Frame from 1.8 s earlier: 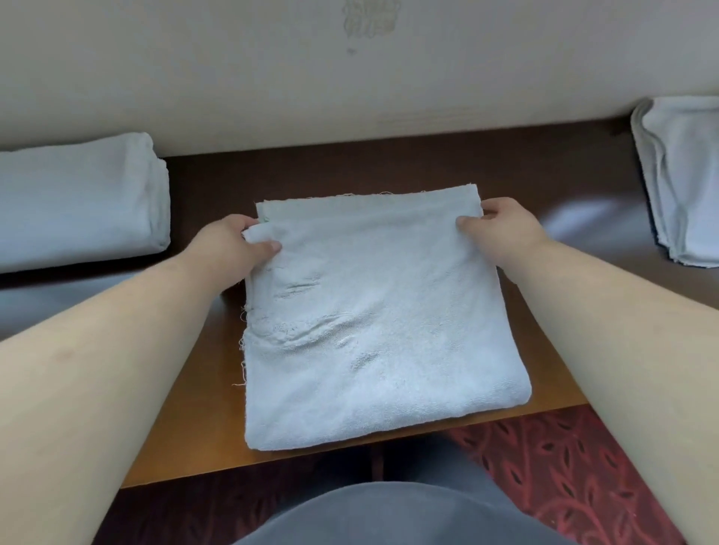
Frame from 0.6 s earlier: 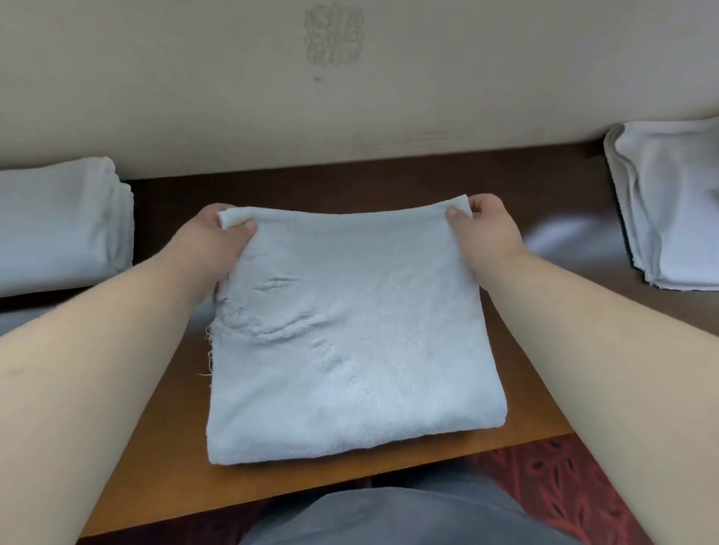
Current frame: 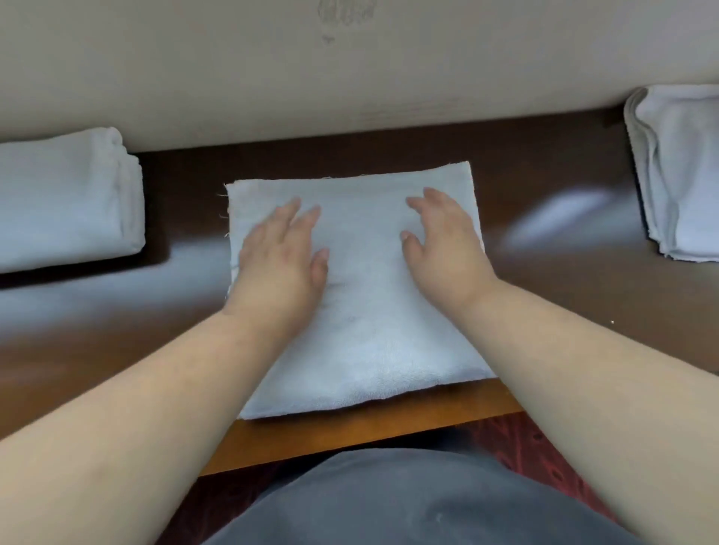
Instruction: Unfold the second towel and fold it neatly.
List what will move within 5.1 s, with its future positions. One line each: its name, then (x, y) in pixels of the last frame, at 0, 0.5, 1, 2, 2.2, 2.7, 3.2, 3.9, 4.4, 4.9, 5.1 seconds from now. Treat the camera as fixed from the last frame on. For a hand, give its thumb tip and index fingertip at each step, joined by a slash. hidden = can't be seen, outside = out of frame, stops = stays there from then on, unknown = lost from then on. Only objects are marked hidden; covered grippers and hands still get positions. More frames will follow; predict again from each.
thick white terry towel: (362, 287) (362, 287) (362, 287) (387, 337) (374, 293) (363, 267) (378, 264) (378, 264) (375, 275) (386, 286) (355, 260)
left hand: (321, 243)/(307, 197) (337, 339)/(328, 285) (317, 400)/(313, 346) (244, 346)/(204, 317) (232, 258)/(203, 243) (245, 207)/(238, 200) (350, 253)/(356, 206) (356, 266)/(327, 217) (272, 262)/(218, 247) (265, 284)/(270, 308) (189, 260)/(181, 261)
right hand: (407, 230)/(412, 194) (407, 320)/(418, 274) (477, 378)/(477, 323) (541, 321)/(538, 300) (524, 241)/(519, 241) (485, 209)/(487, 221) (435, 216)/(453, 172) (393, 261)/(404, 203) (453, 231)/(475, 192) (472, 242)/(464, 252) (458, 201)/(444, 203)

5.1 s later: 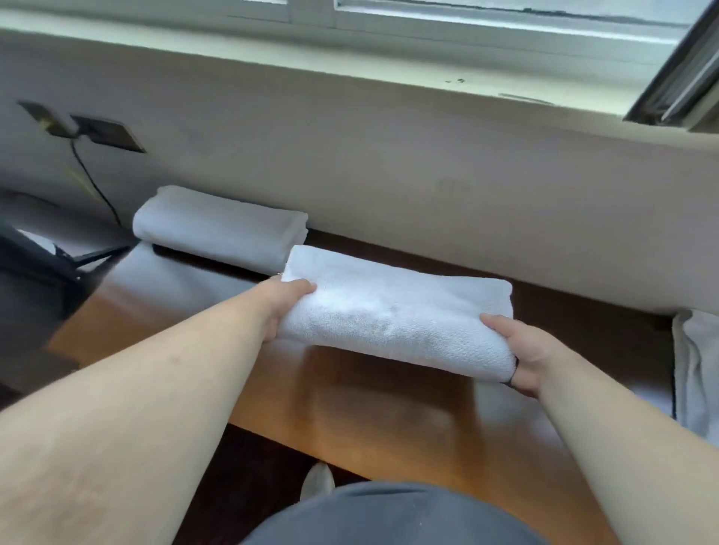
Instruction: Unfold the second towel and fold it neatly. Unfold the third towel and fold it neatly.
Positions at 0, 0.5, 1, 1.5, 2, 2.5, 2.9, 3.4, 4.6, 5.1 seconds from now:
thick white terry towel: (395, 315) (266, 228) (188, 183) (206, 202) stops
left hand: (315, 286)/(309, 285) (184, 201)/(182, 197) (138, 160)/(136, 161) (163, 184)/(164, 194) (163, 174)/(167, 182) (193, 187)/(204, 174) (201, 198)/(199, 178) (240, 173)/(256, 150) outside outside
right hand: (477, 318)/(473, 319) (355, 234)/(359, 228) (282, 194)/(279, 199) (279, 210)/(287, 217) (280, 201)/(294, 207) (227, 195)/(241, 183) (229, 204)/(262, 189) (285, 175)/(322, 166) outside outside

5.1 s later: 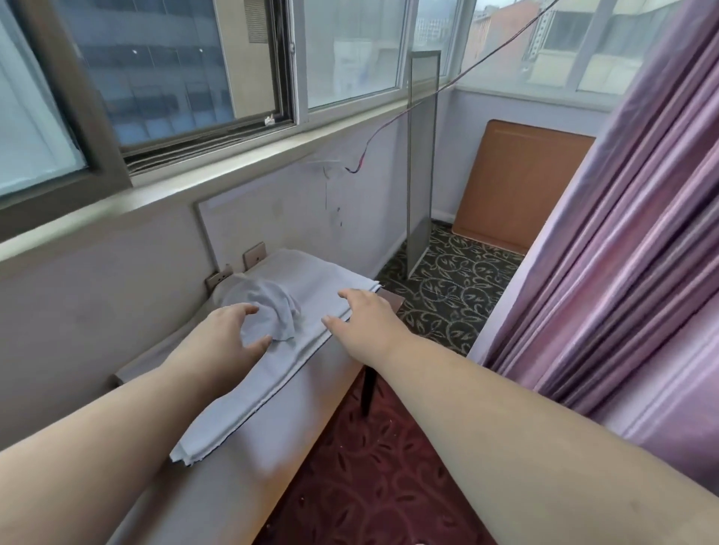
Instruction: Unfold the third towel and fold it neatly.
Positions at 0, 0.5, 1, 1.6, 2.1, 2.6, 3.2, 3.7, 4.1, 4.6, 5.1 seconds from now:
thin white hand towel: (258, 303) (258, 303) (258, 303) (256, 311) (234, 298) (143, 365) outside outside outside outside outside
left hand: (269, 333)/(254, 303) (323, 294)/(304, 278) (261, 292)/(239, 281) (247, 305)/(232, 312) (217, 284)/(213, 288) (114, 357)/(105, 361) outside outside outside outside outside
right hand: (325, 317)/(342, 292) (369, 271)/(372, 256) (300, 277)/(304, 263) (261, 296)/(263, 280) (238, 280)/(227, 282) (162, 347)/(127, 341) outside outside outside outside outside

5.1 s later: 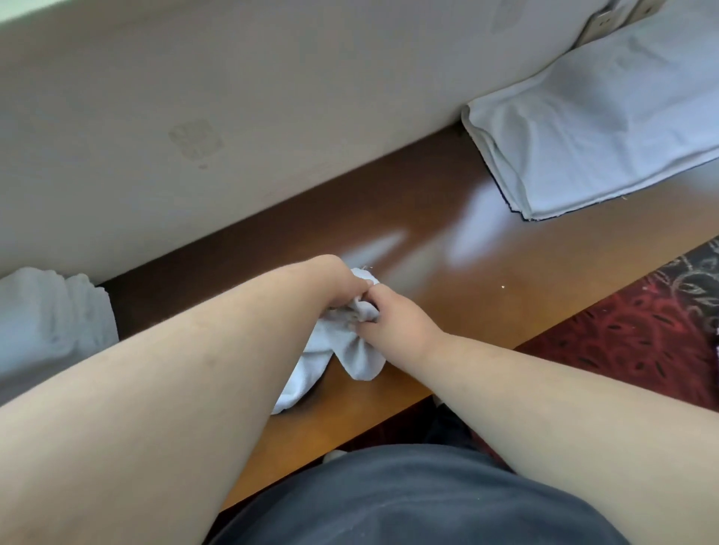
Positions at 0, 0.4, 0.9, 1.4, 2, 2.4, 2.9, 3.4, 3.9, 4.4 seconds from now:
thin white hand towel: (328, 339) (345, 306) (405, 298) (379, 294) (396, 299) (402, 300) (394, 288) (408, 268) (461, 277) (379, 281)
left hand: (368, 283)/(347, 302) (332, 225)/(339, 229) (397, 255)/(391, 236) (347, 315)/(347, 285) (389, 244)/(371, 236) (393, 227)/(399, 230) (400, 182)/(401, 188) (400, 142)/(392, 150) (468, 188)/(461, 158) (332, 279)/(321, 262)
right hand: (356, 320)/(356, 307) (380, 305)/(383, 304) (476, 300)/(484, 293) (466, 284)/(456, 268) (443, 332)/(425, 333) (429, 241)/(435, 200) (410, 229)/(413, 224) (504, 276)/(495, 277) (554, 274)/(564, 258) (391, 277)/(377, 259)

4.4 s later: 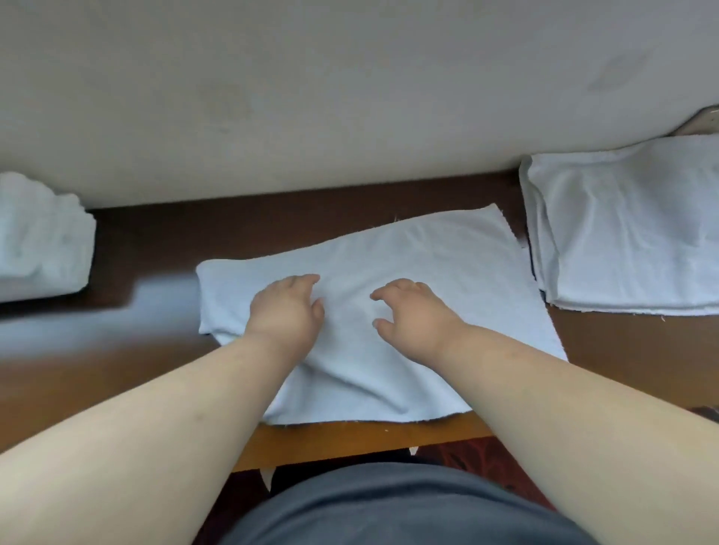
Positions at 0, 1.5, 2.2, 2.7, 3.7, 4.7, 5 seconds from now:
thin white hand towel: (365, 315) (299, 343) (307, 340) (231, 363) (176, 373) (296, 304) (401, 347)
left hand: (317, 295)/(314, 270) (192, 359)/(207, 364) (208, 347)/(207, 339) (64, 459)/(56, 442) (100, 441)/(108, 403) (360, 389)/(348, 382) (464, 293)/(464, 287)
right hand: (378, 317)/(372, 290) (202, 244)/(181, 241) (208, 242)/(223, 241) (132, 229)/(133, 202) (93, 280)/(92, 257) (481, 394)/(496, 379) (507, 379)/(531, 376)

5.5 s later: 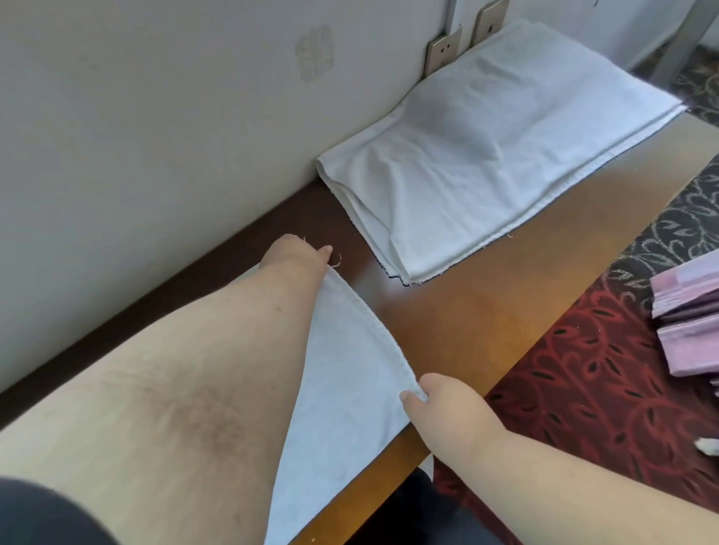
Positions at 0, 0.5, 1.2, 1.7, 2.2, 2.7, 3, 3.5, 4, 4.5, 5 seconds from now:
thin white hand towel: (331, 393) (286, 425) outside outside outside outside (77, 522) (95, 524) (100, 527) outside outside
left hand: (327, 242)/(294, 244) (276, 242)/(279, 237) outside outside outside outside outside/(68, 529) outside outside outside outside
right hand: (411, 390)/(428, 409) (379, 399)/(398, 406) outside outside outside (137, 489)/(109, 457) (201, 513)/(206, 467) outside/(222, 486) (285, 537)/(277, 520) outside (201, 494)/(181, 491)

